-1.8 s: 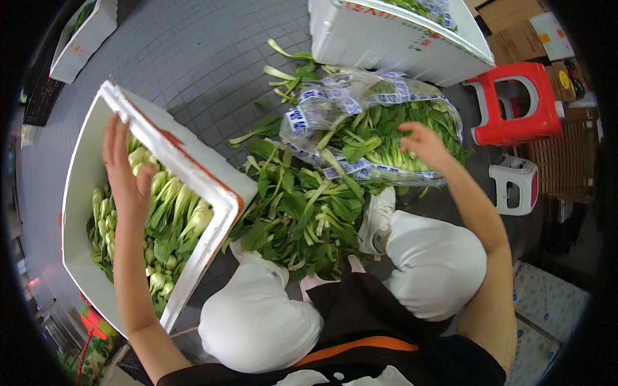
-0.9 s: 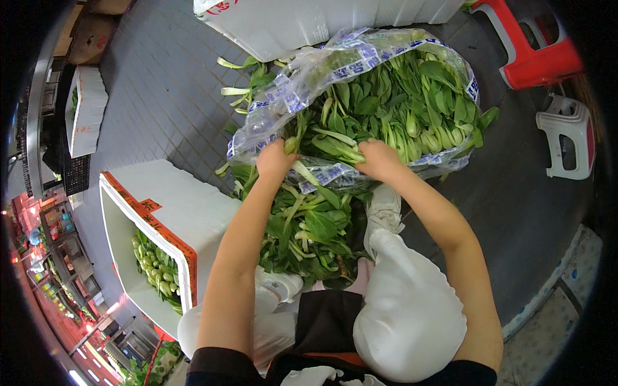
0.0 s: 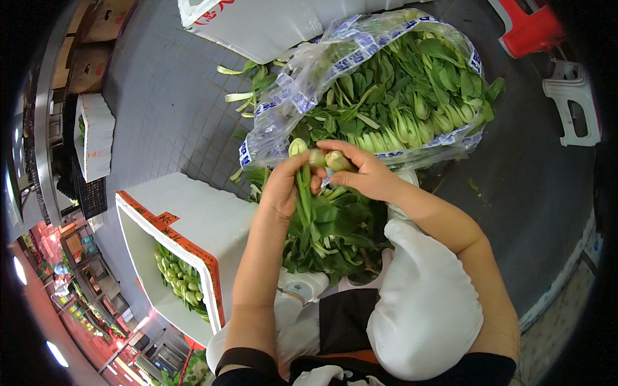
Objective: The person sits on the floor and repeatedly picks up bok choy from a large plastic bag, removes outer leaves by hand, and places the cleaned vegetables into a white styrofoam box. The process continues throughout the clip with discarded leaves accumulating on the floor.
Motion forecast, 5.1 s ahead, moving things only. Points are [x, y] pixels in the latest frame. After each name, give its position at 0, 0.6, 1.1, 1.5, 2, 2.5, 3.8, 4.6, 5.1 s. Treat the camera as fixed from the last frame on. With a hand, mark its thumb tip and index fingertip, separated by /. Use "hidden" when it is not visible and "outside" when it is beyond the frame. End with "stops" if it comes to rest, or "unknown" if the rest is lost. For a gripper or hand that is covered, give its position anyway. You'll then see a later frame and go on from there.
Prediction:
bunch of small bok choy: [313, 179] [319, 175] [328, 164] [352, 197] [305, 172] [299, 164] [310, 185] [314, 183] [310, 179]
left hand: [303, 150]/[317, 155] [316, 155]/[314, 147] [335, 166]/[330, 151] [344, 206]/[344, 191] [313, 173]/[317, 159] [306, 164]/[309, 148] [316, 178]/[314, 158] [313, 172]/[320, 166] [320, 174]/[315, 161]
right hand: [335, 170]/[325, 139] [350, 144]/[336, 143] [370, 139]/[368, 133] [383, 163]/[375, 156] [371, 177]/[368, 167] [362, 147]/[358, 136] [342, 159]/[331, 149] [337, 155]/[336, 151] [362, 152]/[359, 146]

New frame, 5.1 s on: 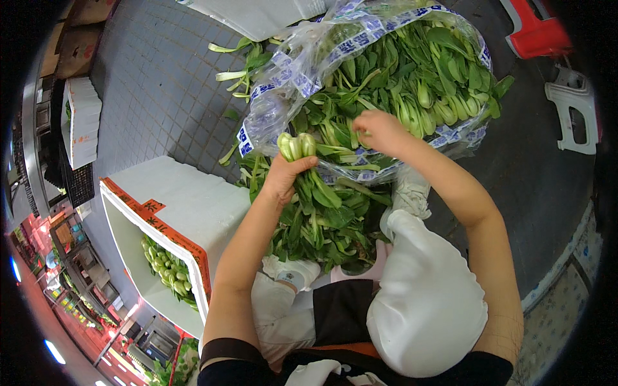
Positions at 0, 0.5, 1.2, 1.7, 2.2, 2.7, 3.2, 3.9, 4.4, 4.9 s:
bunch of small bok choy: [305, 164] [298, 173] [286, 152] [296, 155] [292, 153] [296, 137] [306, 125] hidden hidden hidden
bunch of large bok choy: hidden hidden hidden hidden [365, 82] [359, 121] [326, 166] [251, 80] [348, 157] [340, 180]
left hand: [316, 160]/[311, 145] [308, 175]/[301, 161] [297, 154]/[293, 141] [305, 151]/[303, 140] [299, 147]/[298, 140] [303, 144]/[273, 118] [342, 158]/[334, 143] [263, 46]/[255, 46] [340, 119]/[339, 113] [319, 145]/[329, 141]
right hand: [361, 138]/[358, 131] [338, 155]/[334, 152] [368, 126]/[355, 117] [374, 144]/[359, 127] [388, 85]/[384, 62] [398, 92]/[389, 88] [435, 101]/[432, 92] [459, 50]/[462, 42] [435, 113]/[432, 95] [398, 89]/[407, 78]

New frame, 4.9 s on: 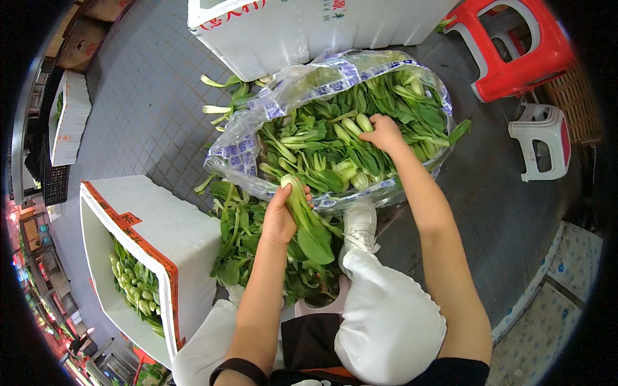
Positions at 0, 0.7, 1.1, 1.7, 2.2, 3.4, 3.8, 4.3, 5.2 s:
white styrofoam box with orange tape: [147, 261] [147, 261] [147, 261] [147, 261] [147, 261] [147, 261] [147, 261] [147, 261] [146, 283]
bunch of large bok choy: [304, 214] [305, 190] [307, 208] [304, 194] [226, 183] [138, 231] [135, 234] [135, 234] hidden
left hand: [287, 182]/[296, 180] [302, 176]/[298, 161] [299, 188]/[309, 173] [308, 181]/[300, 166] [230, 182]/[189, 144] [144, 244]/[131, 236] [161, 270]/[132, 256] [190, 324]/[168, 321] [190, 342]/[179, 350]
right hand: [363, 136]/[372, 125] [319, 184]/[315, 173] [355, 140]/[360, 126] [380, 143]/[385, 128] [220, 245]/[201, 138] [301, 167]/[293, 161] [338, 181]/[333, 161] [304, 205]/[290, 181] [170, 250]/[182, 231]

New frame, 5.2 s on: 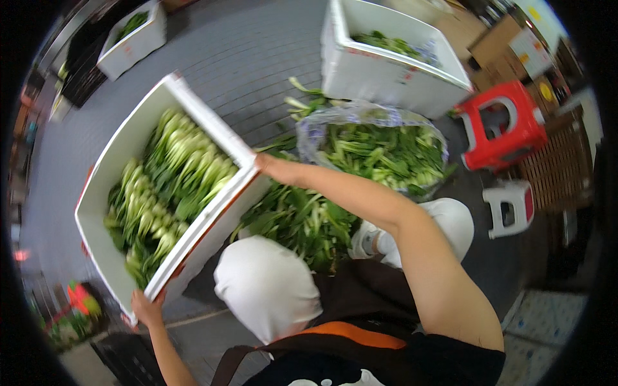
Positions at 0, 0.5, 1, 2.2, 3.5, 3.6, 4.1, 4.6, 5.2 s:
white styrofoam box with orange tape: [172, 193] [173, 177] stops
bunch of bok choy: hidden hidden [391, 170] [335, 197] [331, 194] [328, 208] [344, 173] [342, 169] [345, 186]
left hand: [161, 291]/[143, 294] [172, 229]/[161, 196] [378, 177]/[375, 174] [331, 198]/[332, 198] [330, 194]/[325, 191] [325, 206]/[322, 205] [355, 176]/[354, 172] [353, 166]/[344, 157] [348, 189]/[350, 180]
right hand: [257, 159]/[255, 160] [392, 164]/[394, 161] [393, 178]/[390, 172] [346, 172]/[346, 162] [339, 196]/[335, 190] [335, 210]/[331, 207] [386, 181]/[381, 171] [353, 170]/[349, 168] [361, 195]/[360, 180]

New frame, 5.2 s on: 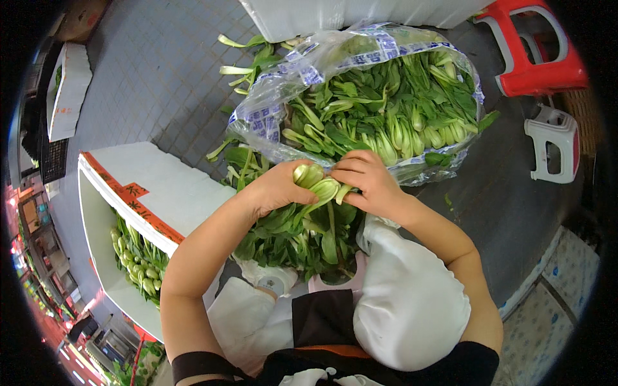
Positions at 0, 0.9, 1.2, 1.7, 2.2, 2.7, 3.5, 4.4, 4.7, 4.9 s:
bunch of bok choy: [314, 195] [183, 333] [128, 326] [135, 268] [135, 271] hidden hidden hidden hidden hidden
bunch of bok choy: hidden hidden hidden hidden hidden hidden [382, 144] [333, 169] [321, 163] [319, 160]
left hand: [316, 202]/[322, 178] [192, 345]/[167, 322] [127, 324]/[113, 312] [133, 264]/[129, 267] [137, 275]/[132, 277] [108, 267]/[102, 266] [211, 227]/[192, 187] [334, 167]/[340, 153] [340, 166]/[334, 156] [337, 170]/[333, 156]
right hand: [343, 197]/[335, 177] [192, 311]/[186, 305] [251, 169]/[270, 167] [413, 97]/[428, 93] [387, 111]/[397, 105] [370, 132]/[370, 119] [395, 139]/[388, 120] [411, 136]/[413, 130] [402, 161]/[416, 140] [420, 158]/[423, 142]

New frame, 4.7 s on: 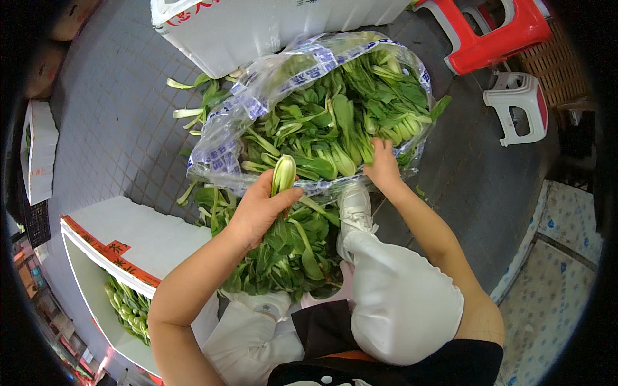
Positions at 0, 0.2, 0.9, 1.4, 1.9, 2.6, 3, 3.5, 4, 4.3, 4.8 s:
bunch of bok choy: [282, 191] [280, 189] [293, 211] [271, 234] [268, 215] [287, 225] [285, 225] [248, 235] [126, 334] [146, 295] [155, 278]
left hand: [300, 190]/[294, 181] [298, 194]/[292, 181] [303, 220]/[298, 198] [280, 245]/[280, 228] [283, 216]/[278, 200] [289, 233]/[283, 205] [288, 220]/[289, 199] [259, 244]/[248, 197] [132, 333]/[111, 326] [161, 298]/[135, 293] [181, 289]/[143, 274]
right hand: [365, 166]/[375, 143] [381, 160]/[381, 144] [318, 207]/[309, 183] [314, 235]/[307, 221] [353, 165]/[362, 156] [317, 218]/[302, 201] [313, 211]/[300, 186] [309, 165]/[299, 165] [332, 165]/[328, 170] [321, 170]/[319, 172] [312, 183]/[309, 182]

